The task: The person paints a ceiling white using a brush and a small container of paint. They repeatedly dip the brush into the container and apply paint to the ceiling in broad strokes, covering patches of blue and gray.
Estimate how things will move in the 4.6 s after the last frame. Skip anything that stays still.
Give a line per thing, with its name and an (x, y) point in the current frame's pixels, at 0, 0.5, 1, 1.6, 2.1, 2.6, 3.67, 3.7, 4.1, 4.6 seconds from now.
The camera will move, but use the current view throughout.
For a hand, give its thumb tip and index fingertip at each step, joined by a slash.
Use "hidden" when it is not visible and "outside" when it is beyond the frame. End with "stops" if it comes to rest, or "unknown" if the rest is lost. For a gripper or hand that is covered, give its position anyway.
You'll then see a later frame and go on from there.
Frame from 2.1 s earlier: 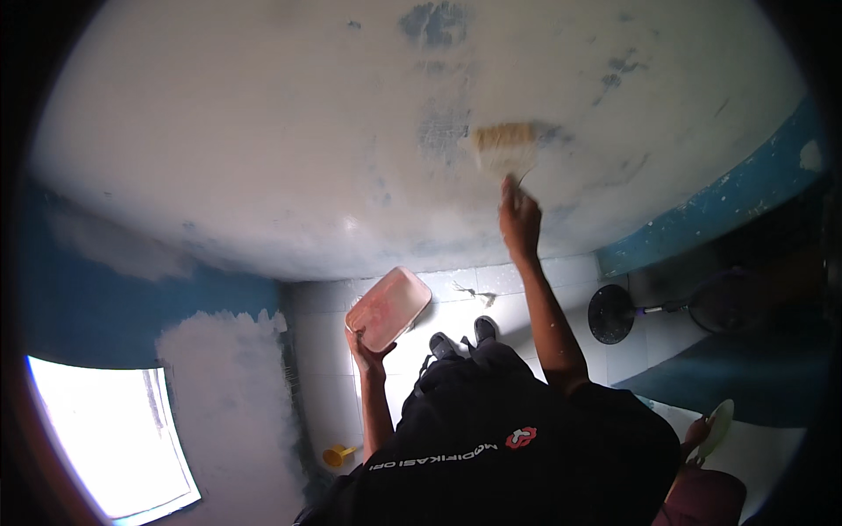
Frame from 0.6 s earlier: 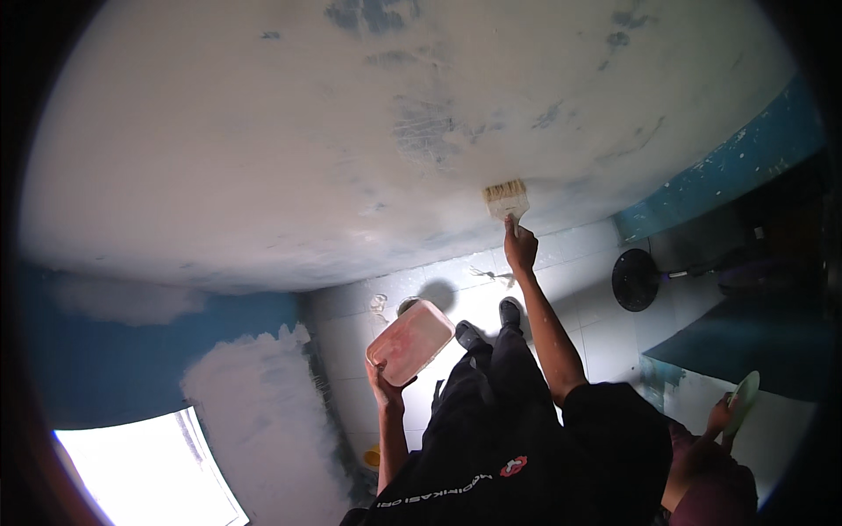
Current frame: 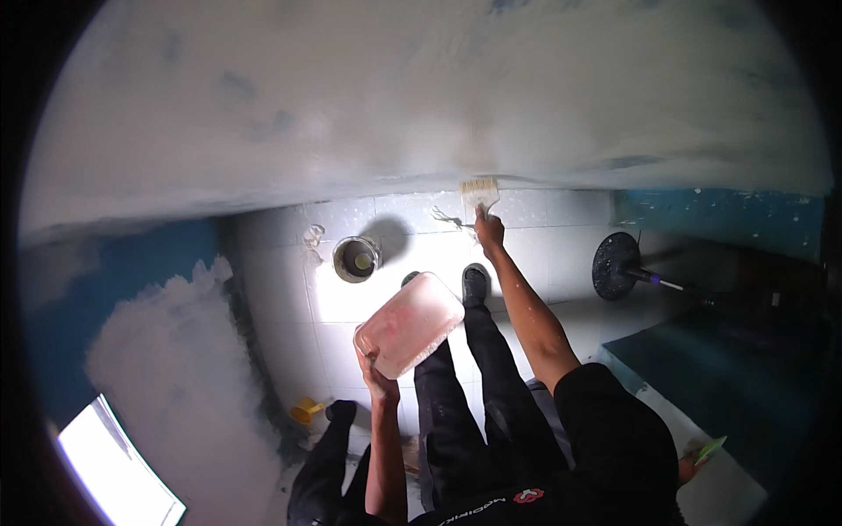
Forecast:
wide white paintbrush: (480, 200) (499, 163) (475, 218) (539, 454) outside outside (704, 376) (708, 377) (757, 264) (723, 221)
pink plastic paint container: (409, 325) (411, 340) (400, 327) (432, 359) (470, 431) (436, 436) (654, 326) (661, 317) (716, 261) (704, 250)
left hand: (370, 352)/(366, 328) (382, 368)/(375, 350) (374, 357)/(359, 336) (358, 414)/(338, 343) (366, 482)/(350, 398) (344, 492)/(328, 402) (606, 380)/(560, 272) (618, 366)/(573, 263) (714, 278)/(667, 216) (712, 260)/(656, 219)
right hand: (478, 201)/(477, 221) (487, 182)/(478, 202) (484, 235)/(489, 238) (613, 439)/(656, 396) outside outside (711, 376)/(724, 385) (709, 377)/(722, 386) (757, 278)/(768, 275) (755, 221)/(744, 206)

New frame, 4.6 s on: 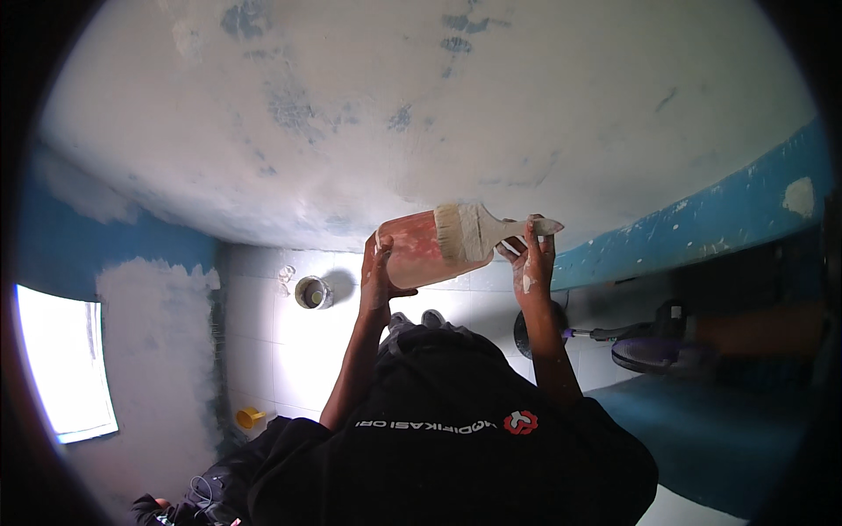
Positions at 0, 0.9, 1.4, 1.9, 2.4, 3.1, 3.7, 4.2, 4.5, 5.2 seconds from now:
wide white paintbrush: (483, 231) (498, 238) (591, 211) (668, 195) (686, 184) (707, 176) (711, 146) (735, 132) (631, 195) (622, 194)
pink plastic paint container: (430, 247) (441, 248) (525, 225) (589, 215) (583, 237) (574, 251) (555, 249) (539, 251) (526, 248) (486, 243)
left hand: (388, 238)/(388, 231) (401, 234)/(402, 228) (490, 208)/(483, 205) (559, 199)/(551, 200) (558, 215)/(550, 219) (549, 234)/(540, 234) (529, 232)/(521, 234) (506, 233)/(505, 237) (493, 229)/(494, 233) (450, 221)/(455, 226)
right hand: (527, 224)/(526, 218) (522, 252)/(513, 240) (606, 226)/(596, 216) (678, 211)/(678, 208) (691, 197)/(690, 200) (713, 189)/(713, 196) (715, 164)/(716, 171) (732, 148)/(734, 158) (640, 196)/(644, 202) (636, 196)/(632, 197)

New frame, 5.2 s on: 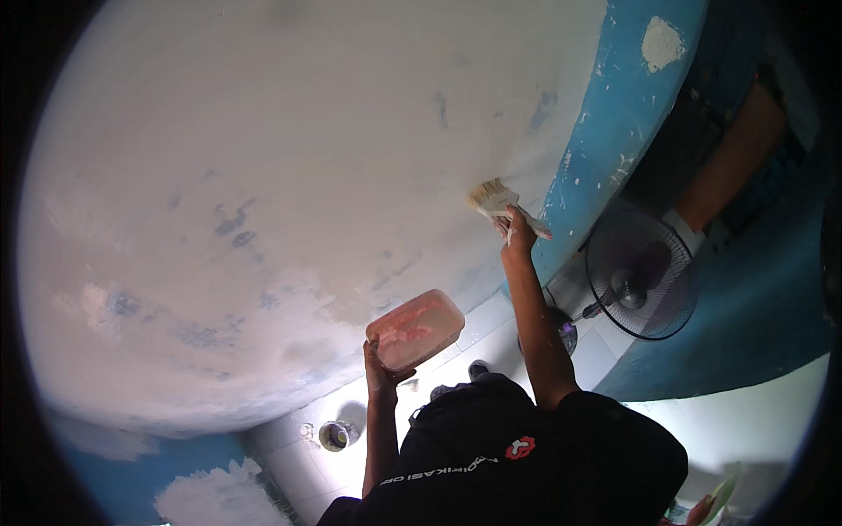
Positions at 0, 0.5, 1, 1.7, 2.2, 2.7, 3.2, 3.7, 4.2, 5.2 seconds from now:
wide white paintbrush: (500, 204) (498, 151) (526, 96) (513, 120) (502, 113) (506, 137) (517, 191) (534, 183) (529, 170) (524, 122)
pink plastic paint container: (414, 330) (414, 324) (424, 325) (421, 324) (412, 329) (455, 310) (470, 299) (474, 294) (476, 297) (479, 300)
left hand: (372, 335)/(385, 331) (373, 329)/(390, 327) (382, 330)/(396, 328) (380, 332)/(392, 329) (372, 342)/(385, 336) (420, 326)/(428, 321) (441, 318)/(445, 312) (441, 308)/(445, 308) (447, 311)/(450, 306) (447, 314)/(451, 310)
right hand: (510, 197)/(512, 197) (510, 158)/(512, 153) (535, 114)/(537, 109) (512, 145)/(513, 120) (524, 129)/(505, 108) (526, 159)/(507, 132) (528, 200)/(520, 199) (547, 196)/(543, 195) (543, 191)/(540, 188) (537, 163)/(531, 156)

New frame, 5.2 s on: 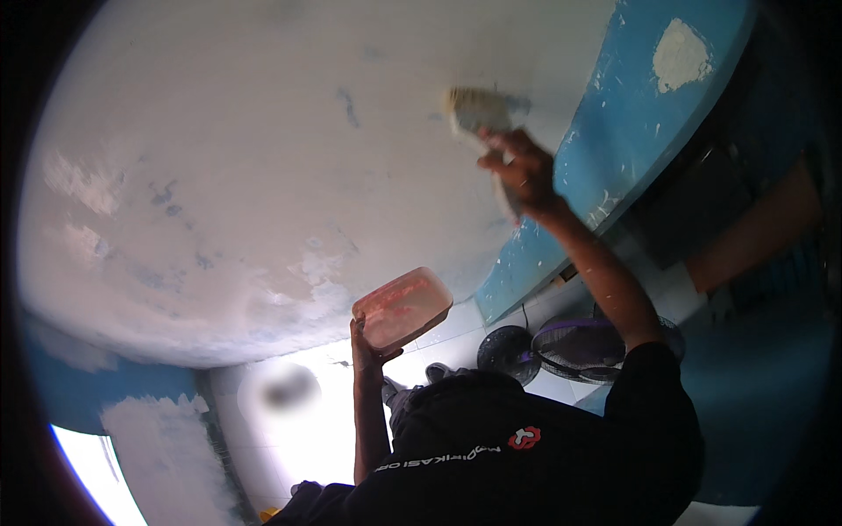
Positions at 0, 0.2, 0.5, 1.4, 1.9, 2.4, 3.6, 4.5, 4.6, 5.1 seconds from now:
wide white paintbrush: (484, 128) (466, 216) (501, 87) (502, 198) (495, 152) (488, 100) (465, 167) (421, 146) (414, 163) (404, 169)
pink plastic paint container: (403, 309) (403, 304) (386, 311) (413, 298) (411, 295) (413, 291) (396, 282) (333, 329) (327, 324) (325, 324)
left hand: (359, 314)/(375, 310) (359, 310)/(375, 307) (343, 318)/(359, 316) (381, 305)/(388, 301) (373, 300)/(384, 297) (369, 299)/(380, 298) (349, 287)/(363, 286) (290, 336)/(304, 329) (287, 331)/(298, 322) (283, 329)/(295, 319)
right hand: (490, 178)/(484, 169) (477, 233)/(474, 233) (510, 138)/(502, 129) (516, 214)/(510, 212) (508, 175)/(501, 172) (496, 141)/(484, 138) (476, 193)/(463, 182) (429, 187)/(418, 183) (417, 202)/(409, 198) (406, 213)/(399, 207)

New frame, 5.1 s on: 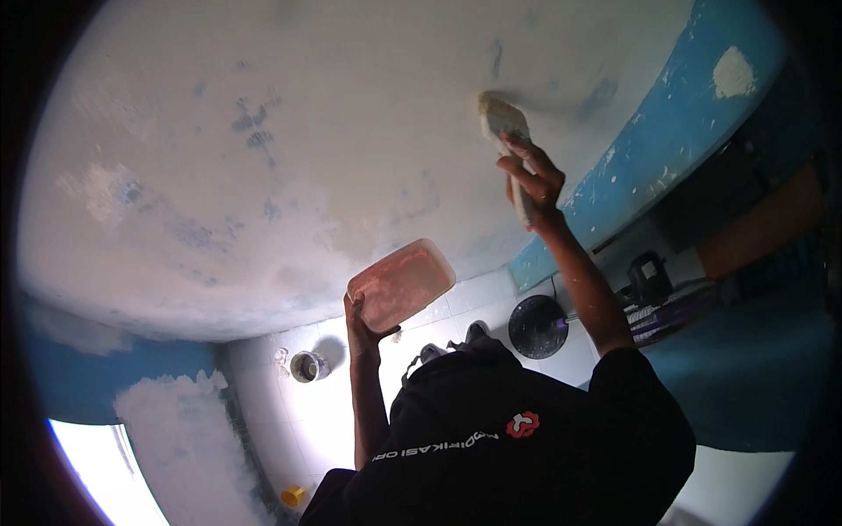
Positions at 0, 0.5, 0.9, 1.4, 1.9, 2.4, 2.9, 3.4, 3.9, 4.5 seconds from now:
wide white paintbrush: (504, 129) (491, 210) (430, 273) (438, 291) (429, 274) (417, 265) (430, 260) (459, 246) (513, 226) (516, 259)
pink plastic paint container: (401, 285) (406, 283) (409, 281) (422, 303) (415, 293) (411, 290) (417, 287) (448, 264) (483, 254) (471, 268)
left hand: (359, 292)/(363, 282) (365, 296)/(356, 277) (371, 297)/(358, 276) (368, 307)/(376, 289) (361, 298)/(366, 273) (355, 290)/(363, 265) (361, 284)/(370, 263) (396, 268)/(393, 250) (440, 263)/(432, 254) (443, 281)/(433, 277)
right hand: (502, 172)/(498, 165) (491, 225)/(492, 223) (451, 282)/(443, 281) (439, 296)/(431, 284) (433, 286)/(429, 270) (423, 274)/(419, 262) (434, 268)/(432, 256) (467, 257)/(466, 248) (522, 229)/(527, 212) (536, 254)/(533, 249)

